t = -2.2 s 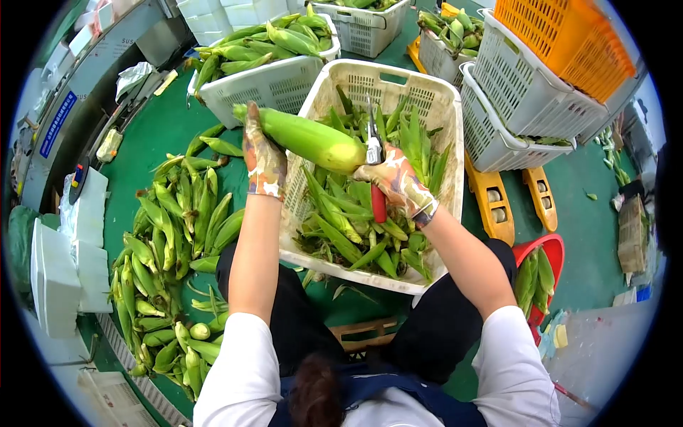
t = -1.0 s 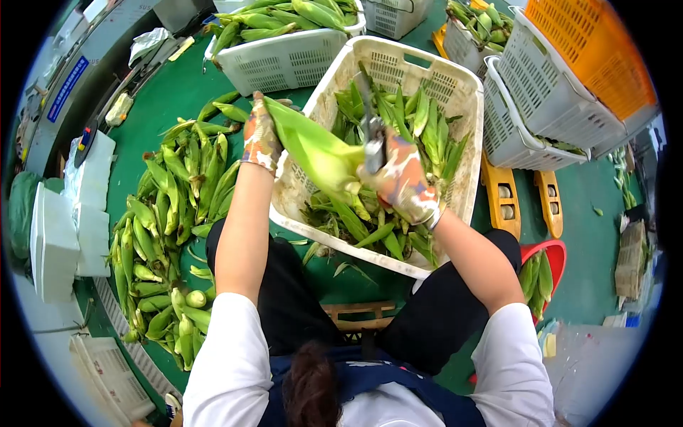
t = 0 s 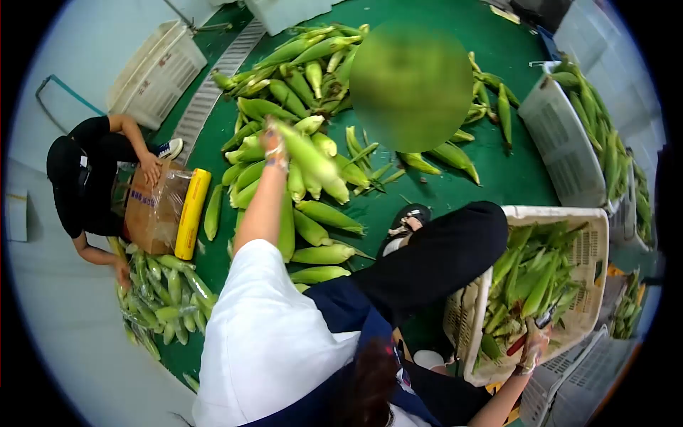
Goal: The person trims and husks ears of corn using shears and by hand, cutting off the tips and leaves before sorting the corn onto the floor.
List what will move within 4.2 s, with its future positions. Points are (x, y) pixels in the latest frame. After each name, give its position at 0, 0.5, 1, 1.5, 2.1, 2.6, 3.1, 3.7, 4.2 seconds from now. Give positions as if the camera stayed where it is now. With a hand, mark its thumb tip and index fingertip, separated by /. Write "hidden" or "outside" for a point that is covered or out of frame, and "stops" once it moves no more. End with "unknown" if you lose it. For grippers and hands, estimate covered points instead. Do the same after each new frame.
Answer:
pale green ear of corn: (305, 153) (291, 161) (291, 161) (291, 161) (291, 161) (291, 161) (291, 161) hidden hidden
dark green ear of corn with brown silk: (420, 163) (420, 163) (406, 147) (497, 146) (578, 316) (565, 307) (567, 295) (550, 297) (555, 310)
red-handled pruning shears: (537, 326) (505, 334) hidden hidden hidden hidden hidden (578, 334) (578, 328)
left hand: (267, 115)/(279, 124) (315, 131)/(310, 133) (410, 141)/(393, 140) (504, 154)/(501, 116) (547, 321)/(570, 294) (535, 318)/(558, 288) (552, 310)/(561, 295) (571, 272)/(571, 265) (576, 307)/(575, 296)
right hand: (531, 320)/(543, 314) (513, 307)/(515, 309) (496, 256)/(496, 258) (562, 268)/(557, 261) (599, 347)/(608, 339) (575, 325)/(592, 340) (564, 273)/(570, 271) (577, 323)/(579, 322) (570, 327)/(585, 327)

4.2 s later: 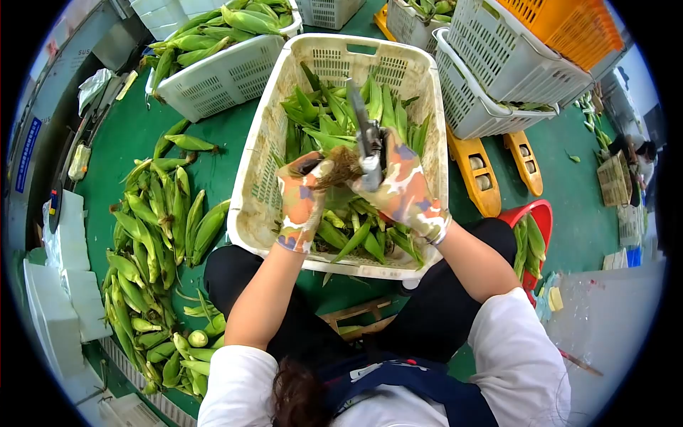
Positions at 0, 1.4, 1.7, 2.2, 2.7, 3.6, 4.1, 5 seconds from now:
dark green ear of corn with brown silk: (339, 179) (349, 185) (329, 176) (328, 169) (345, 175) (354, 197) (393, 173) (406, 172)
red-handled pruning shears: (367, 149) (418, 164) (402, 162) (401, 154) (418, 154) (414, 157) (445, 135) (463, 143)
left hand: (326, 164)/(320, 153) (318, 170)/(309, 156) (312, 158)/(312, 153) (286, 148)/(295, 146) (292, 150)/(298, 141) (326, 162)/(315, 145) (381, 203)/(378, 159) (378, 211)/(370, 173)
right hand: (359, 170)/(373, 130) (391, 177)/(396, 169) (375, 166)/(381, 156) (370, 163)/(374, 155) (385, 178)/(384, 161) (393, 173)/(385, 170) (416, 151)/(412, 142) (429, 165)/(435, 140)

